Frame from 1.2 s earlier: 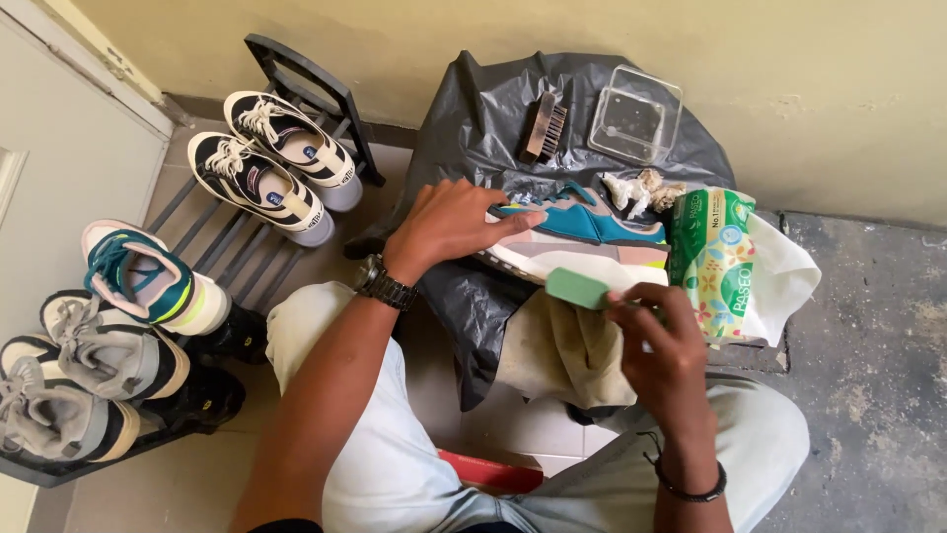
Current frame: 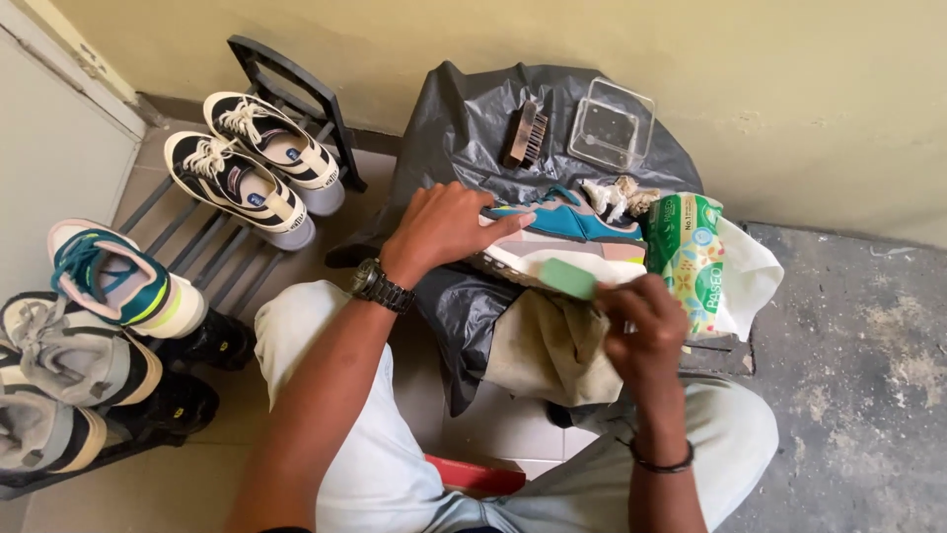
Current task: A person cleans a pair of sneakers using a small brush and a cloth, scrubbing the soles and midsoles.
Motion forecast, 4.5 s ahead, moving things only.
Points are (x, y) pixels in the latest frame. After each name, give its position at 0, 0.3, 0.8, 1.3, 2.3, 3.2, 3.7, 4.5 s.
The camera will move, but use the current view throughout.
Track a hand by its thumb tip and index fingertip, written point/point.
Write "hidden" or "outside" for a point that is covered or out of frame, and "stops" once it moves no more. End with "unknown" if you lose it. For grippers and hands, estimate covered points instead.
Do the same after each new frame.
teal, pink and white sneaker with gray tread: (559, 240) (554, 252) (552, 253) (534, 253) (508, 209) (481, 251) (452, 256) (487, 244)
small green scrub brush: (577, 283) (659, 272) (658, 275) (666, 277) (549, 381) (525, 425) (642, 345) (617, 126)
left hand: (527, 222)/(490, 210) (519, 223)/(487, 213) (501, 233)/(477, 213) (460, 203)/(430, 182) (456, 142)/(438, 64) (436, 98)/(459, 95) (438, 122)/(451, 115) (496, 110)/(499, 102)
right hand: (603, 292)/(599, 309) (668, 289)/(678, 288) (627, 281)/(641, 310) (616, 279)/(643, 310) (573, 305)/(519, 306) (547, 358)/(491, 367) (656, 368)/(627, 342) (639, 137)/(631, 130)

